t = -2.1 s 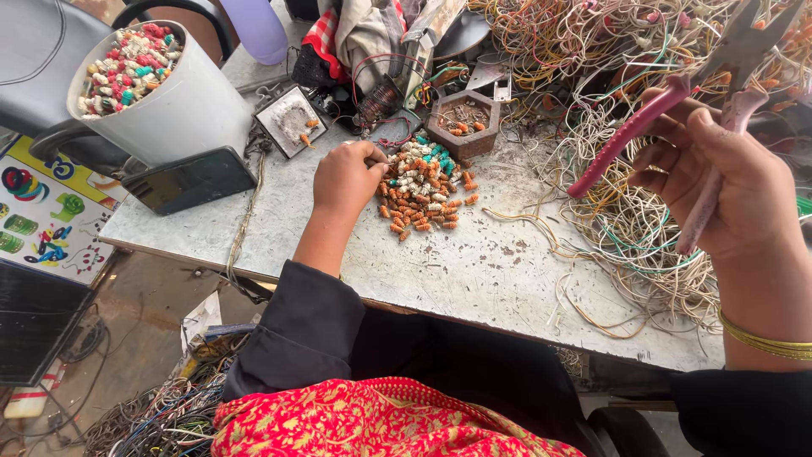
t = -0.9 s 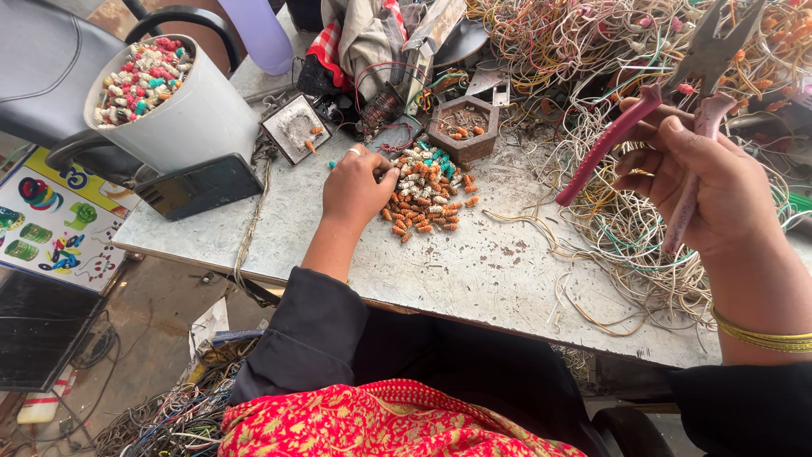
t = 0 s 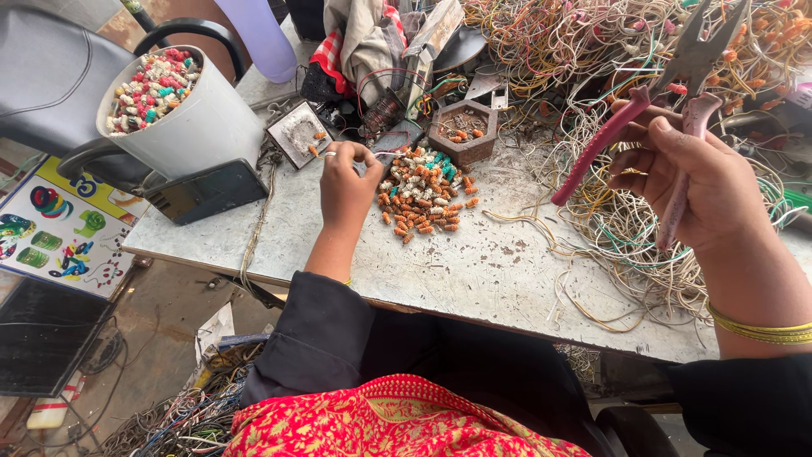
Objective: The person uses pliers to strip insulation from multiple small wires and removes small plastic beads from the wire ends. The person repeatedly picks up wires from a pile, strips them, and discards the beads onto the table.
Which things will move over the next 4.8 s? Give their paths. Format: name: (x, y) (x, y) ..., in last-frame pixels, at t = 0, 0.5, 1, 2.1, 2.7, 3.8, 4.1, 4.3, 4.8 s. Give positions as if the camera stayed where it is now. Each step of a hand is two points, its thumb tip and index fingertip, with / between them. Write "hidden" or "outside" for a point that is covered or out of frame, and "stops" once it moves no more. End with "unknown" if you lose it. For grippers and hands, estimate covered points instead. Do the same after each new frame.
pliers with pink handles: (672, 98) (670, 97) (654, 108) (570, 159) (558, 166) (540, 177) stops
short white wire: (384, 154) (377, 152) (380, 174) (380, 184) (497, 92) (545, 130) (550, 132) (556, 111) (553, 113)
small orange plastic bead: hidden hidden (394, 201) (396, 201) (489, 136) (516, 146) (515, 151) (508, 144) (509, 142)
left hand: (373, 157)/(364, 159) (355, 148)/(362, 150) (365, 150)/(370, 153) (386, 197)/(387, 192) (474, 140)/(478, 119) (492, 144)/(500, 141) (492, 148)/(497, 143) (489, 144)/(494, 137) (504, 150)/(505, 127)
right hand: (663, 126)/(629, 111) (661, 124)/(628, 113) (645, 132)/(615, 124) (571, 182)/(551, 173) (544, 204)/(538, 178) (529, 218)/(524, 170) (523, 221)/(523, 181) (521, 219)/(533, 160) (527, 208)/(529, 191)

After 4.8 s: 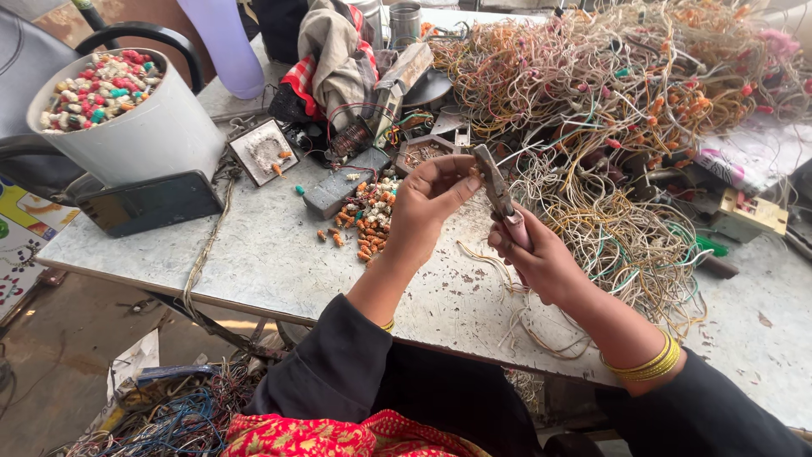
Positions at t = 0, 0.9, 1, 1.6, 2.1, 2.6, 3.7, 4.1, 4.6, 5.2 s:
pliers with pink handles: (506, 211) (504, 213) (504, 213) (506, 212) (507, 214) (507, 214) (508, 222) (516, 219) (605, 176) (699, 169)
small orange plastic bead: (480, 176) (476, 180) (475, 181) (469, 179) (470, 181) (471, 181) (469, 182) (402, 166) (369, 187) hidden
left hand: (475, 183)/(476, 163) (466, 188)/(468, 173) (465, 188)/(467, 174) (465, 188)/(462, 177) (466, 191)/(464, 178) (467, 190)/(463, 177) (463, 187)/(466, 173) (412, 167)/(403, 152) (390, 168)/(388, 146) (383, 181)/(381, 172)
right hand: (491, 238)/(493, 222) (493, 239)/(497, 184) (493, 240)/(500, 187) (497, 235)/(516, 213) (498, 242)/(503, 212) (494, 237)/(510, 210) (487, 241)/(484, 219) (493, 237)/(492, 219) (589, 183)/(570, 176) (710, 153)/(669, 158)

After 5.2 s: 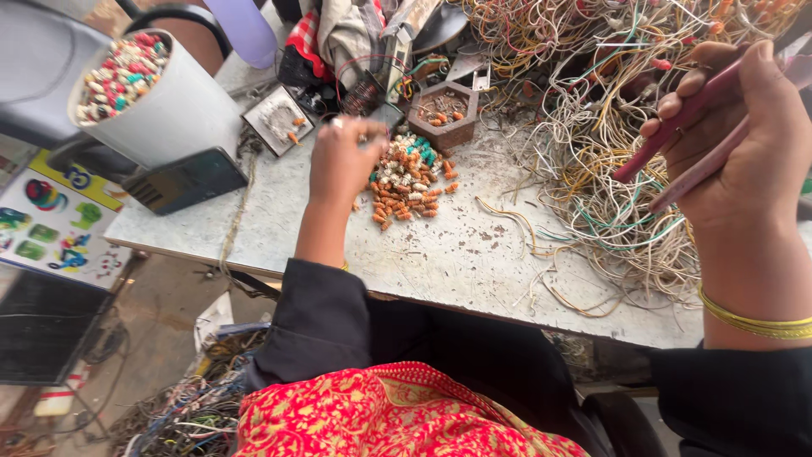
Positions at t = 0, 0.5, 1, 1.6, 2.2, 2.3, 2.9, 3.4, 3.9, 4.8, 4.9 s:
pliers with pink handles: (751, 86) (739, 90) (707, 89) (608, 130) (568, 158) (567, 159) (554, 170) stops
thin red and black wire: hidden (359, 115) (425, 12) (522, 142) (469, 144) (466, 143) (504, 150) (510, 149) (502, 137) (486, 126) (487, 130)
left hand: (386, 141)/(384, 132) (349, 92)/(346, 90) outside (505, 122)/(525, 109) (443, 116)/(455, 103) (442, 115)/(452, 93) (489, 120)/(491, 96) (502, 127)/(495, 97) (500, 107)/(498, 82) (501, 95)/(501, 79) (494, 83)/(497, 65)
right hand: (767, 64)/(711, 77) (734, 77)/(685, 85) (694, 85)/(656, 90) (575, 147)/(561, 136) (552, 163)/(529, 163) (551, 163)/(528, 163) (536, 175)/(517, 177) stops

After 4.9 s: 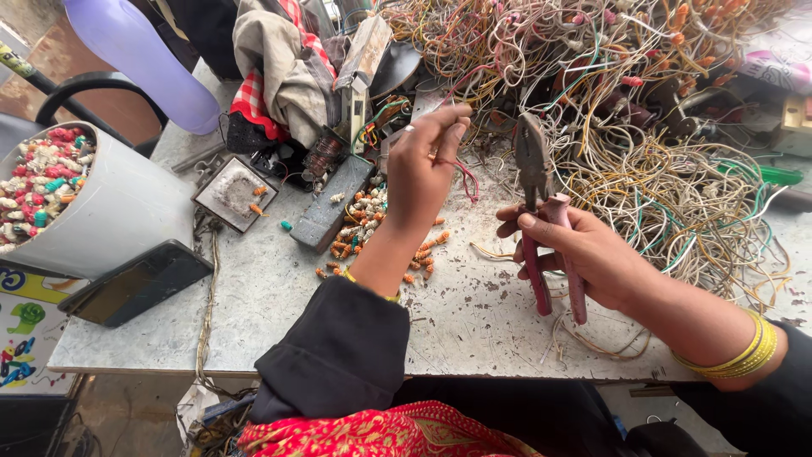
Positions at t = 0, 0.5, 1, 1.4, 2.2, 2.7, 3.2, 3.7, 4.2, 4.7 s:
pliers with pink handles: (542, 207) (535, 213) (529, 216) (529, 214) (527, 214) (534, 219) (530, 227) stops
thin red and black wire: (466, 178) (478, 209) (479, 216) (484, 227) (483, 237) (489, 239) (480, 237) (471, 238) (453, 241) (474, 253)
left hand: (463, 127)/(463, 108) (490, 161)/(487, 131) (486, 161)/(481, 127) (491, 173)/(490, 150) (501, 189)/(503, 170) (500, 187)/(499, 167) (489, 182)/(492, 173) (479, 177)/(487, 171) (469, 172)/(481, 172) (495, 189)/(493, 181)
right hand: (527, 219)/(504, 216) (519, 230)/(498, 200) (515, 242)/(505, 201) (517, 241)/(508, 226) (514, 237)/(504, 239) (514, 234)/(512, 233) (520, 250)/(510, 237) (517, 249)/(502, 237) (527, 260)/(496, 241) (525, 252)/(508, 247)

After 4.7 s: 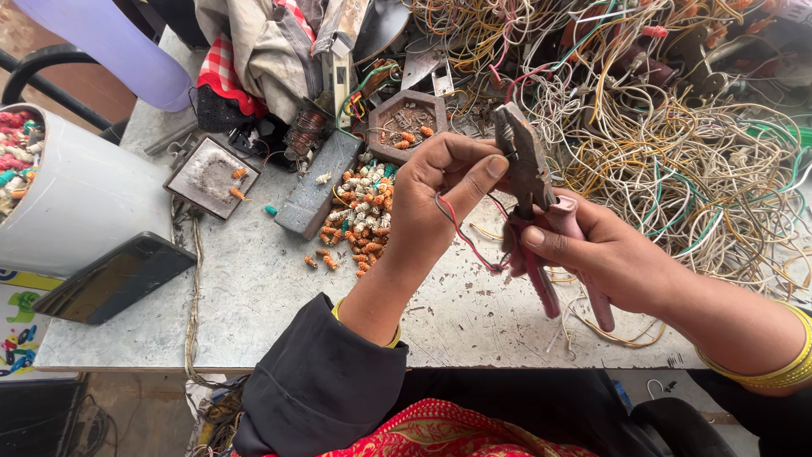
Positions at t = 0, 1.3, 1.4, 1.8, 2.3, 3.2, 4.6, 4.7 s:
pliers with pink handles: (542, 209) (543, 221) (544, 221) (545, 222) (555, 212) (582, 188) (575, 183) (567, 190)
thin red and black wire: (475, 239) (461, 230) (463, 229) (467, 231) (463, 231) (473, 239) outside outside
left hand: (497, 164)/(494, 154) (474, 158)/(486, 155) (477, 159)/(487, 155) (479, 163)/(491, 159) (467, 153)/(485, 151) (476, 165)/(489, 163) outside outside/(139, 454)
right hand: (532, 233)/(513, 227) (530, 247)/(509, 237) (531, 246)/(509, 235) (532, 247)/(507, 229) (538, 230)/(512, 188) (561, 192)/(530, 163) (558, 186)/(536, 155) (552, 193)/(530, 163)

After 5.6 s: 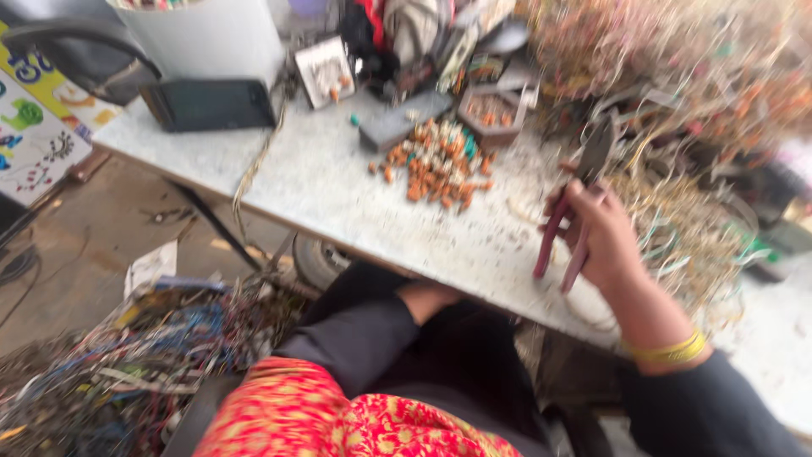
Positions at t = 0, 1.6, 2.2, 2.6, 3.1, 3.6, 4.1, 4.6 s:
pliers with pink handles: (581, 190) (541, 225) (548, 227) (545, 228) (546, 227) (544, 225) (542, 227) (524, 230)
left hand: (488, 297)/(494, 277) (556, 88)/(565, 68) (419, 129)/(409, 116) (407, 96)/(401, 93) (551, 160)/(569, 108) (375, 67)/(377, 61) (373, 68)/(375, 70) (440, 54)/(449, 46)
right hand: (576, 184)/(567, 167) (538, 227)/(521, 220) (542, 231)/(529, 228) (538, 231)/(526, 224) (543, 229)/(527, 228) (536, 229)/(522, 218) (533, 232)/(522, 220) (516, 242)/(495, 219)

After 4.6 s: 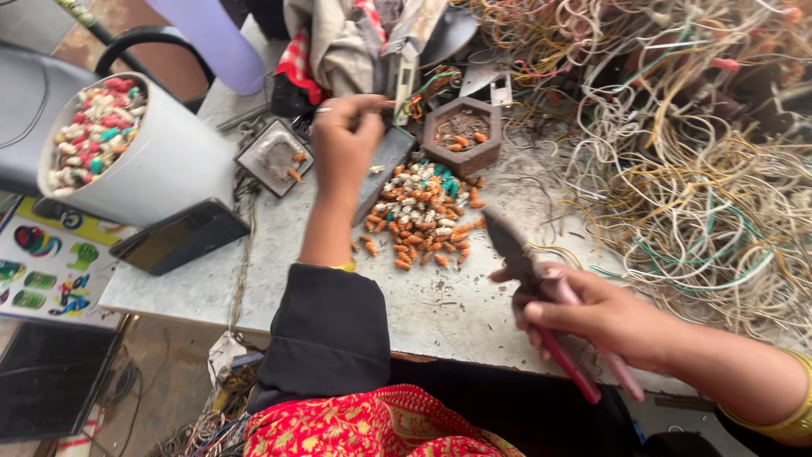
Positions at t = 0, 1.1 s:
pliers with pink handles: (535, 287) (537, 332)
left hand: (373, 109)/(379, 97) (529, 161)/(531, 162)
right hand: (527, 311)/(499, 277) (529, 355)/(485, 321)

